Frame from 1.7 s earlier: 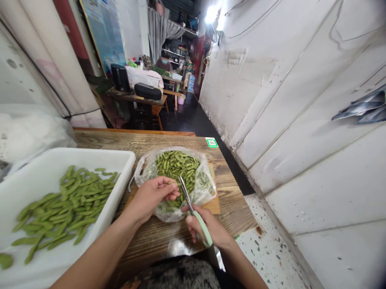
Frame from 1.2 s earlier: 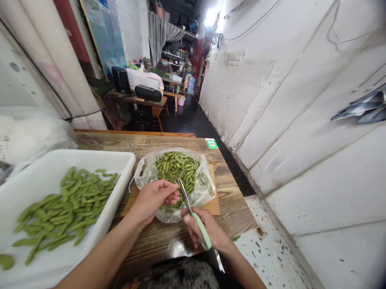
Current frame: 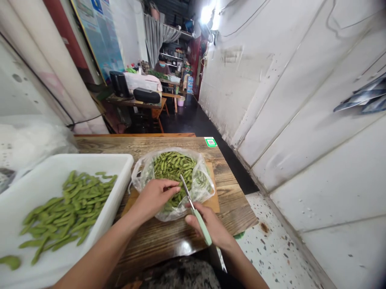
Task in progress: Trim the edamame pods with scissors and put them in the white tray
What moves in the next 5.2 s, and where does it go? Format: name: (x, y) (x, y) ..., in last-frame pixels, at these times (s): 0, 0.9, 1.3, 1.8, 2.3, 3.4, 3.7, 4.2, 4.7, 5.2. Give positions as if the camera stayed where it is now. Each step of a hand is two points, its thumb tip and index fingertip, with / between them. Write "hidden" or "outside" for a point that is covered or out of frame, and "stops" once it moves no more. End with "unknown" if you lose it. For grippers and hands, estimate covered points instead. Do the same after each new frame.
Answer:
green edamame pod: (179, 185) (169, 185) (169, 189) (175, 189) (138, 185) hidden hidden hidden hidden hidden
green edamame pod: hidden hidden hidden hidden hidden (165, 169) (171, 178) (173, 189) (176, 193) (172, 188)
left hand: (182, 188)/(184, 186) (173, 187)/(171, 185) (173, 184)/(169, 188) (179, 186)/(171, 193) (143, 187)/(140, 185) (168, 170)/(163, 175) (174, 181)/(165, 190) (176, 192)/(168, 203) (178, 195)/(177, 205) (176, 190)/(175, 189)
right hand: (186, 218)/(184, 209) (181, 219)/(182, 214) (184, 215)/(179, 213) (182, 218)/(179, 210) (180, 220)/(180, 214) (184, 218)/(184, 213) (183, 218)/(181, 211) (180, 223)/(181, 215) (179, 227)/(180, 209) (182, 218)/(181, 212)

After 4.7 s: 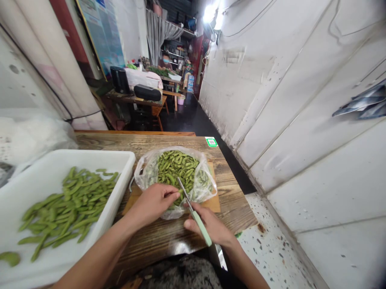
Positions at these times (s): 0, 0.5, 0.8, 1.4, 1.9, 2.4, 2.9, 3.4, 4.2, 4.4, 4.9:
green edamame pod: (179, 192) (175, 187) (176, 186) (146, 181) hidden hidden hidden hidden hidden hidden hidden
green edamame pod: hidden hidden hidden hidden hidden (179, 184) (178, 188) (176, 191) (181, 182) (180, 182) (133, 181)
left hand: (181, 193)/(180, 203) (179, 189)/(178, 188) (180, 186)/(175, 187) (151, 185)/(151, 182) (171, 178)/(175, 178) (180, 186)/(183, 187) (180, 190)/(180, 199) (178, 192)/(179, 197) (180, 182)/(172, 184) (180, 184)/(173, 186) (144, 177)/(141, 178)
right hand: (182, 225)/(182, 208) (185, 216)/(182, 211) (184, 219)/(181, 211) (183, 220)/(183, 212) (189, 214)/(187, 208) (186, 218)/(186, 204) (184, 220)/(182, 208) (183, 223)/(185, 218) (188, 213)/(181, 209) stops

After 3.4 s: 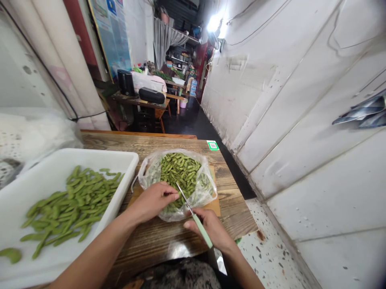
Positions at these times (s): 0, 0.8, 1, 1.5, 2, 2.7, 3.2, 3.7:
green edamame pod: (178, 193) (183, 184) (182, 184) (137, 182) hidden hidden hidden hidden
green edamame pod: hidden hidden hidden hidden hidden (182, 182) (181, 189) (182, 191)
left hand: (180, 195)/(180, 200) (182, 184)/(175, 186) (182, 186)/(175, 188) (147, 178)/(144, 179) (176, 171)/(178, 169) (183, 183)/(179, 182) (183, 189)/(180, 188) (184, 190)/(182, 191)
right hand: (184, 226)/(186, 221) (189, 215)/(182, 212) (188, 216)/(182, 212) (187, 214)/(184, 213) (192, 215)/(187, 212) (191, 211)/(184, 210) (188, 217)/(183, 209) (188, 217)/(183, 216)

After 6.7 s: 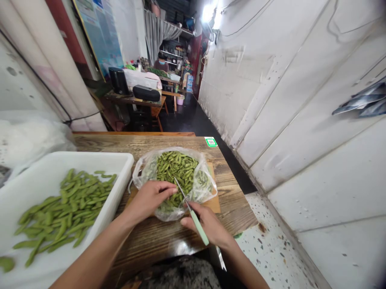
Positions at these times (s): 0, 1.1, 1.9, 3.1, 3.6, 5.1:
green edamame pod: hidden hidden hidden (171, 177) (176, 186) (172, 184)
left hand: (177, 189)/(179, 193) (177, 185)/(172, 185) (114, 179)/(113, 172) (171, 178)/(171, 176) (177, 188)/(179, 187) (175, 184)/(171, 184)
right hand: (181, 223)/(181, 207) (184, 217)/(180, 211) (183, 215)/(182, 212) (187, 211)/(185, 207) (184, 218)/(182, 210) (183, 214)/(182, 216)

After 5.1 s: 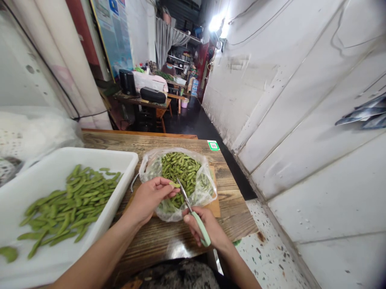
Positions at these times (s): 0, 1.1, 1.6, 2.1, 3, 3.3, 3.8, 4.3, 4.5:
green edamame pod: hidden hidden (178, 179) (180, 186) (178, 190) (177, 185) (179, 186) (142, 175) hidden
left hand: (179, 185)/(174, 185) (180, 173)/(182, 173) (183, 172)/(183, 177) (182, 186)/(175, 199) (182, 192)/(178, 200) (181, 187)/(177, 189) (183, 185)/(176, 186) (146, 176)/(143, 174) (116, 170)/(112, 163)
right hand: (184, 216)/(183, 218) (190, 218)/(186, 212) (189, 215)/(186, 209) (185, 221)/(183, 212) (182, 218)/(183, 221) (183, 221)/(182, 218) (185, 219)/(180, 215) (186, 216)/(185, 213) (186, 216)/(185, 212)

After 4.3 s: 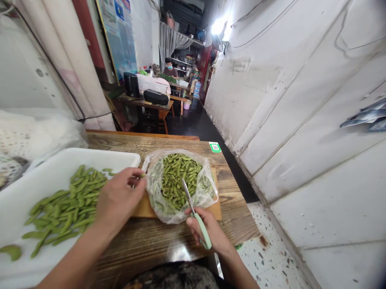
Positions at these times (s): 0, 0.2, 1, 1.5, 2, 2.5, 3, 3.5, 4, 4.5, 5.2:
scissors with pale green handles: (194, 212) (194, 211) (212, 181) (193, 170) (195, 174) (216, 161) (198, 175) (194, 178) stops
green edamame pod: hidden hidden hidden (178, 166) (175, 165) (175, 168) (175, 168) (174, 169) (175, 169) (176, 171) (175, 173)
left hand: (147, 177)/(144, 175) (118, 171)/(114, 164) (174, 174)/(173, 177) (179, 167)/(178, 166) (174, 164)/(172, 166) (179, 169)/(178, 168) (179, 170)/(176, 167) (177, 170)/(175, 166) (178, 169)/(174, 167) (180, 172)/(176, 170) (182, 173)/(177, 173)
right hand: (187, 219)/(186, 215) (186, 218)/(185, 214) (204, 185)/(202, 182) (184, 179)/(186, 172) (199, 171)/(180, 179) (206, 164)/(207, 153) (192, 186)/(195, 169) (186, 189)/(193, 171) (187, 188)/(193, 172) (186, 189)/(193, 180) (187, 190)/(193, 175)

